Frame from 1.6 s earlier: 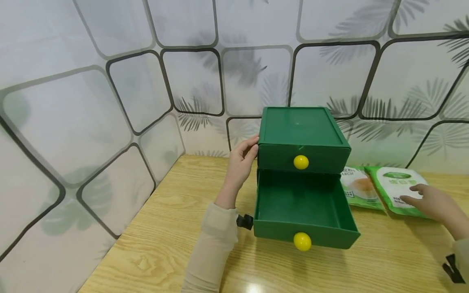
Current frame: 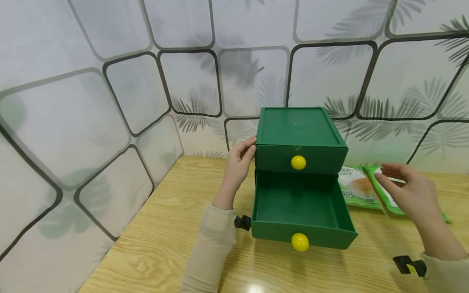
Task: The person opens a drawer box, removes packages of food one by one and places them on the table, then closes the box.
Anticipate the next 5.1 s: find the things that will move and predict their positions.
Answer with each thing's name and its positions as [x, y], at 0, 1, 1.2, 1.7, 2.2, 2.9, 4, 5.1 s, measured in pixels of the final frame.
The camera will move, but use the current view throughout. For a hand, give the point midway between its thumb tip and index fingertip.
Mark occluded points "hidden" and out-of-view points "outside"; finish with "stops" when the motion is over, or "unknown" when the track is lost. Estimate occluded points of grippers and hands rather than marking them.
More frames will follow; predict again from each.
green middle drawer with yellow knob: [300, 212] [300, 212] [300, 212] [300, 212] [300, 212] [300, 208] [297, 192] [295, 183]
right hand: [378, 169] [347, 196] [335, 205] [313, 231] [296, 247] [292, 237] [289, 203] [291, 187]

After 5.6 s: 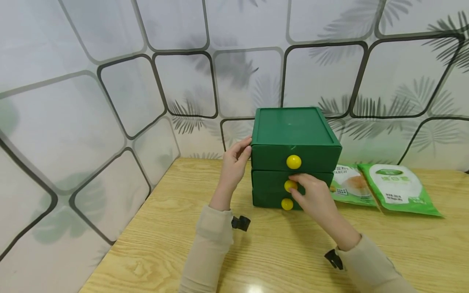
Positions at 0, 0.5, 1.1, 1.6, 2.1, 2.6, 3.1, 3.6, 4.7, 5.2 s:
right hand: [288, 185] [288, 184] [291, 187] [297, 195] [293, 202] [290, 207] stops

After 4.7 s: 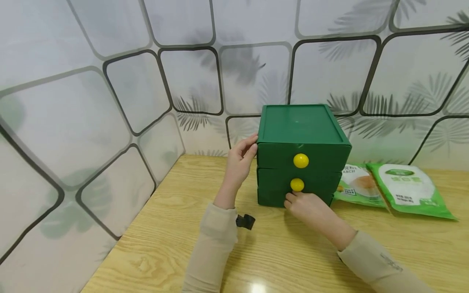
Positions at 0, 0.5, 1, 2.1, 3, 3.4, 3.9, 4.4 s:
green bottom drawer with yellow knob: [294, 199] [294, 201] [295, 204] [297, 213] [299, 222] [299, 229] [299, 233] [298, 236]
right hand: [293, 207] [294, 209] [294, 214] [294, 232] [294, 252] [289, 267] [289, 286] outside

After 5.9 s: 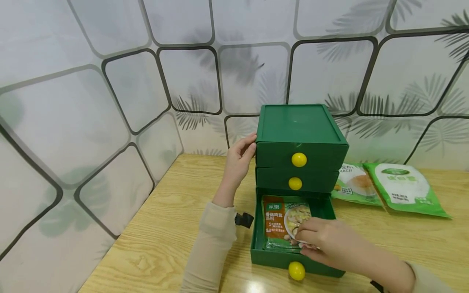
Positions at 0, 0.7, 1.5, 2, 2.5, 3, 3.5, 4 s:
right hand: [294, 248] [303, 232] [303, 240] [302, 239] [299, 232] [301, 236] [303, 217] [298, 215]

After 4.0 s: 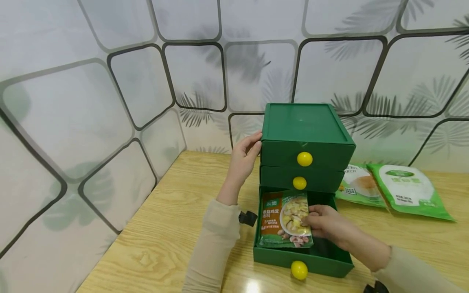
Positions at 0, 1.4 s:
brown and green soup mix packet: [286, 219] [301, 223]
right hand: [302, 215] [314, 220]

